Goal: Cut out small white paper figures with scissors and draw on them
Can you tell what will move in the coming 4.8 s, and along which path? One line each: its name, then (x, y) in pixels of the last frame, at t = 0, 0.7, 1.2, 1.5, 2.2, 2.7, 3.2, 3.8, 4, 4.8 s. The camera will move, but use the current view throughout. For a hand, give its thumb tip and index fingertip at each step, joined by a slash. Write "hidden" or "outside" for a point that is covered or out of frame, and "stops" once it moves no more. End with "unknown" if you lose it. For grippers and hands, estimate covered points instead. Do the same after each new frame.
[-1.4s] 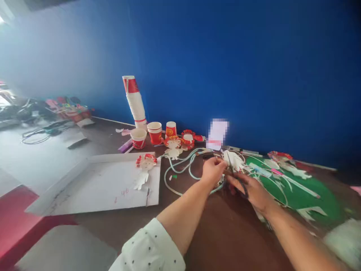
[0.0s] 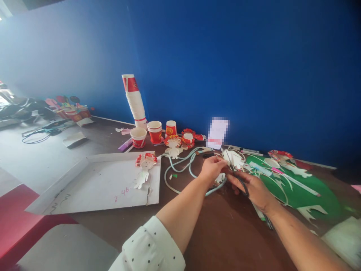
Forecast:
right hand: (227, 176)/(228, 181) (230, 176)/(228, 180) (231, 177)/(233, 184) (230, 176)/(235, 186) (229, 177)/(235, 187) (229, 179)/(232, 185) (229, 177)/(234, 187) (229, 177)/(237, 188) stops

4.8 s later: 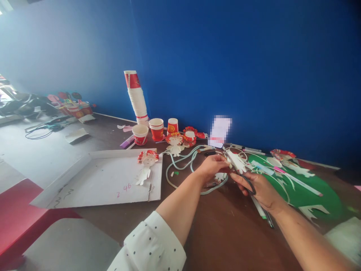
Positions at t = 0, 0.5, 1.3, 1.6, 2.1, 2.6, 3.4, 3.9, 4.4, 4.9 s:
black-handled scissors: (239, 174) (239, 174) (240, 176) (240, 177) (241, 177) (241, 177) (256, 164) (251, 164) (250, 163) (258, 166)
white paper figure cutout: (236, 161) (237, 162) (234, 164) (234, 164) (234, 164) (234, 162) (238, 164) (241, 167) (238, 166) (243, 167)
left hand: (234, 162)/(227, 163) (235, 162)/(226, 163) (234, 165)/(226, 165) (234, 166)/(226, 166) (233, 167)/(226, 166) (231, 164)/(226, 164) (234, 166)/(229, 164) (235, 171)/(240, 165) (232, 166)/(232, 168) (241, 176)/(239, 178)
right hand: (231, 176)/(239, 187) (231, 176)/(240, 187) (231, 179)/(237, 186) (231, 180)/(235, 185) (231, 181)/(238, 186) (231, 181)/(232, 182) (244, 167)/(244, 160) (242, 171)/(242, 162) (239, 169)/(240, 162) (245, 165)/(247, 161)

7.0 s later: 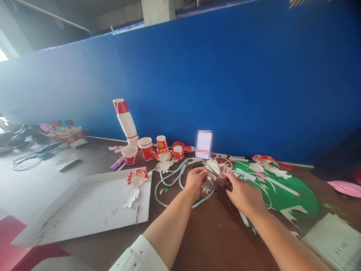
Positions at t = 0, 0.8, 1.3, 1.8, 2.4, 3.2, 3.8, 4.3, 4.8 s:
black-handled scissors: (220, 177) (219, 178) (232, 174) (237, 173) (235, 175) (221, 179) (220, 179) (225, 182) (235, 174)
white paper figure cutout: (213, 167) (212, 169) (212, 169) (222, 178) (219, 179) (213, 170) (212, 171) (212, 170) (219, 176)
left hand: (210, 170)/(208, 171) (208, 168)/(207, 171) (207, 168)/(207, 170) (219, 176)/(217, 178) (217, 174)/(214, 179) (210, 169)/(208, 171) (209, 170)/(207, 172) (209, 168)/(207, 171) (215, 173)/(213, 176)
right hand: (229, 186)/(224, 175) (230, 188)/(225, 180) (227, 176)/(233, 173) (226, 176)/(228, 169) (224, 177)/(225, 171) (227, 185)/(222, 175) (230, 187)/(221, 177) (226, 183)/(224, 177) (225, 175)/(224, 170)

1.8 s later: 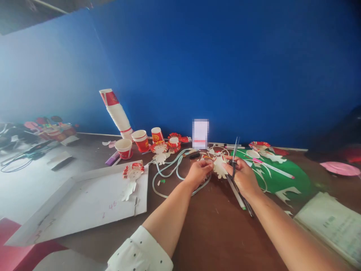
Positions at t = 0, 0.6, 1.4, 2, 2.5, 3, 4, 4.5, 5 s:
black-handled scissors: (234, 160) (232, 162) (218, 167) (218, 168) (223, 170) (233, 161) (237, 160) (234, 162) (233, 162)
white paper figure cutout: (219, 166) (217, 167) (210, 159) (209, 160) (209, 159) (216, 165) stops
left hand: (216, 164)/(214, 167) (214, 163)/(212, 168) (207, 158)/(205, 160) (206, 159)/(204, 162) (206, 158)/(204, 160) (213, 162)/(210, 165) stops
right hand: (223, 164)/(225, 157) (221, 165)/(223, 160) (224, 173)/(219, 163) (227, 174)/(219, 165) (223, 171)/(221, 165) (222, 163)/(221, 158) (226, 162)/(226, 157) (223, 166)/(224, 157) (224, 165)/(226, 157)

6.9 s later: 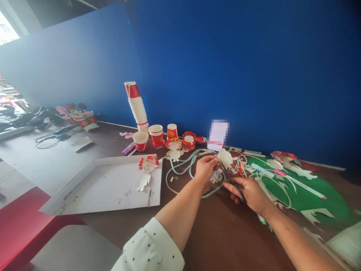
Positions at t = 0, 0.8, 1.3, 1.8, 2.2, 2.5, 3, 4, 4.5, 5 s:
white paper figure cutout: (225, 158) (224, 158) (224, 158) (223, 157) (223, 158) (228, 160) (228, 160) (232, 161) stops
left hand: (220, 158)/(220, 158) (221, 156)/(220, 158) (220, 157)/(220, 158) (220, 156)/(219, 158) (221, 156)/(218, 158) (224, 159)/(221, 162) (224, 160)/(221, 163) (227, 159)/(223, 164) stops

